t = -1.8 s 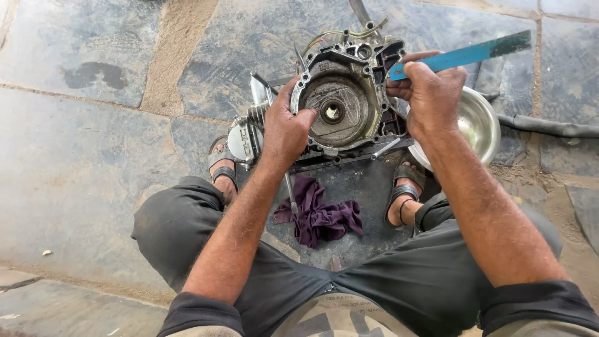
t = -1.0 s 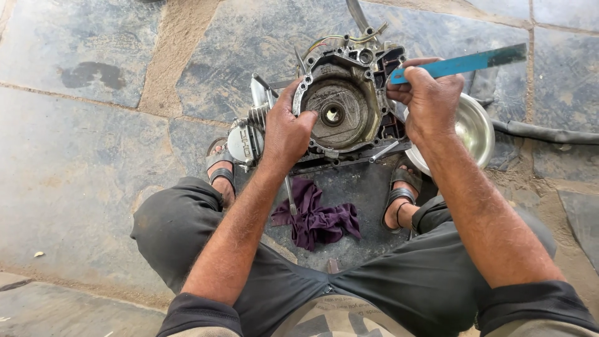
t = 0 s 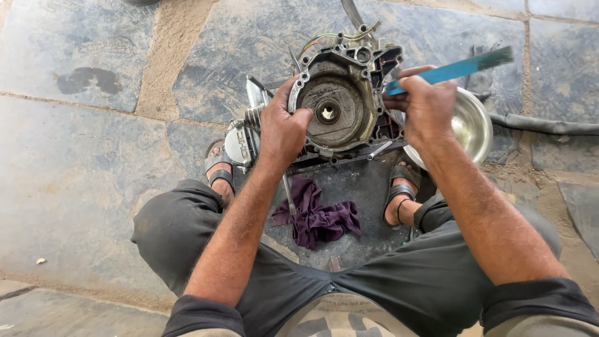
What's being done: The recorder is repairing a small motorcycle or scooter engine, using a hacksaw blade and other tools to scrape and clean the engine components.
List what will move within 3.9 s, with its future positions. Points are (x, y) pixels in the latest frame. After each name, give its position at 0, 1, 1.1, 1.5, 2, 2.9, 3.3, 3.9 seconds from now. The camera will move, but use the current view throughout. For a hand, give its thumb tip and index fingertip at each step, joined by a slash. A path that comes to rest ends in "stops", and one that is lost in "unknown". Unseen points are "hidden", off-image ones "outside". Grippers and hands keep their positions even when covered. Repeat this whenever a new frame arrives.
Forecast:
blue hacksaw blade: (449, 72) (470, 66) (451, 74) (447, 83) (444, 83) (444, 84) (440, 90) (439, 91)
right hand: (403, 81)/(403, 73) (418, 76)/(411, 72) (405, 86)/(399, 85) (399, 106)/(396, 98) (391, 107)/(391, 102) (392, 106)/(390, 100) (389, 111)/(388, 106) (387, 113)/(387, 107)

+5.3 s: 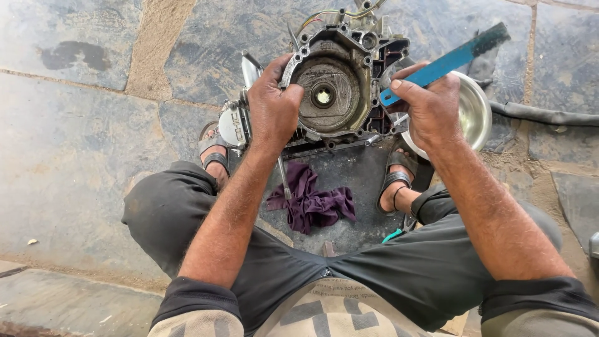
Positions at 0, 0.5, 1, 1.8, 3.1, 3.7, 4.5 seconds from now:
blue hacksaw blade: (445, 66) (442, 56) (440, 58) (444, 60) (406, 96) (399, 99) (443, 57)
metal engine side cover: (339, 86) (342, 87) (341, 88) (341, 86) (333, 84) (333, 73) (334, 79)
left hand: (292, 88)/(294, 57) (294, 87)/(297, 55) (293, 87)/(297, 55) (292, 86)/(297, 52) (300, 73)/(296, 66) (303, 81)/(277, 60) (304, 91)/(282, 49)
right hand: (394, 85)/(394, 77) (390, 89)/(391, 83) (389, 92)/(389, 85) (389, 87)/(390, 83) (379, 88)/(376, 78) (375, 91)/(371, 78) (400, 61)/(395, 50)

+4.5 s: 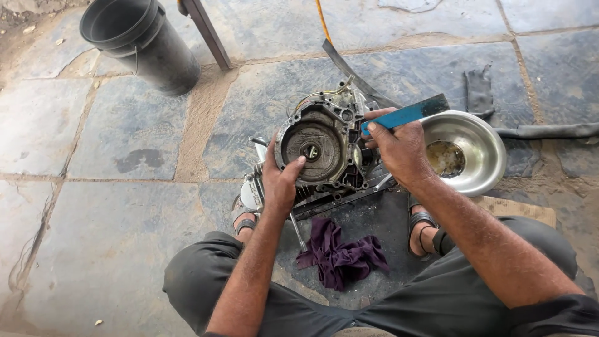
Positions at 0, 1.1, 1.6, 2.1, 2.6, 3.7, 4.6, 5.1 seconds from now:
blue hacksaw blade: (405, 115) (372, 149) (382, 154) (390, 142) (432, 116) (419, 111) (413, 123) (456, 96)
right hand: (371, 125)/(366, 118) (360, 137)/(358, 131) (362, 138)/(359, 129) (369, 133)/(365, 129) (391, 122)/(387, 117) (388, 119)/(382, 116) (368, 134)/(365, 132) (414, 103)/(413, 98)

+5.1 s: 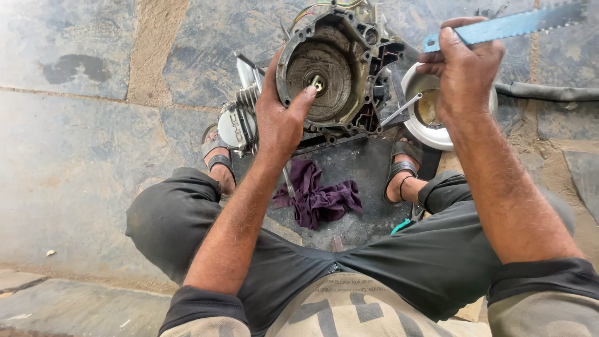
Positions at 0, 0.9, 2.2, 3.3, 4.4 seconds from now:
blue hacksaw blade: (504, 27) (463, 18) (435, 34) (478, 17) (464, 10)
left hand: (310, 91)/(284, 50) (307, 94)/(284, 52) (306, 98)/(283, 53) (296, 95)/(273, 60) (296, 98)/(273, 58)
right hand: (448, 32)/(448, 26) (423, 32)/(416, 26) (409, 34)/(404, 30) (427, 33)/(419, 24) (420, 30)/(415, 27)

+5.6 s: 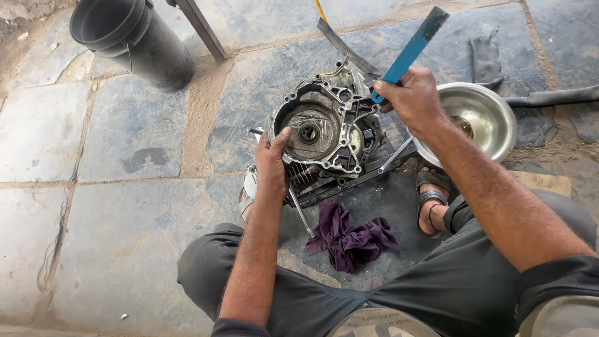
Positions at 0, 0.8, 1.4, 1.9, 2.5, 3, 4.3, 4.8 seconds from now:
blue hacksaw blade: (409, 55) (399, 91) (371, 94) (360, 98) (360, 98) (358, 98) stops
metal engine side cover: (321, 129) (296, 122) (297, 125) (296, 130) stops
left hand: (290, 134)/(279, 129) (269, 128)/(256, 115) (271, 131)/(264, 120) stops
right hand: (375, 85)/(377, 89) (364, 117)/(361, 118) (351, 122)/(350, 123) (348, 125)/(345, 124) (345, 123)/(343, 123) (344, 124)/(342, 125) (346, 128)/(344, 131) (342, 127)/(340, 130)

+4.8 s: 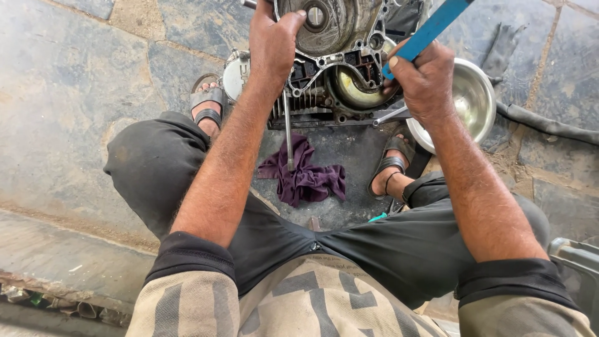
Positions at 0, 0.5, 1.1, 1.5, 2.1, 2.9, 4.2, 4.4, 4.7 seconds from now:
blue hacksaw blade: (432, 26) (428, 24) (428, 30) (431, 24) (414, 25) (429, 22) stops
right hand: (394, 56)/(390, 58) (391, 60)/(387, 62) (389, 62)/(385, 64) (390, 51)/(388, 53) (382, 62)/(381, 63) (388, 61)/(388, 63) (384, 60)/(383, 61) (385, 62)/(385, 61) (388, 51)/(387, 52)

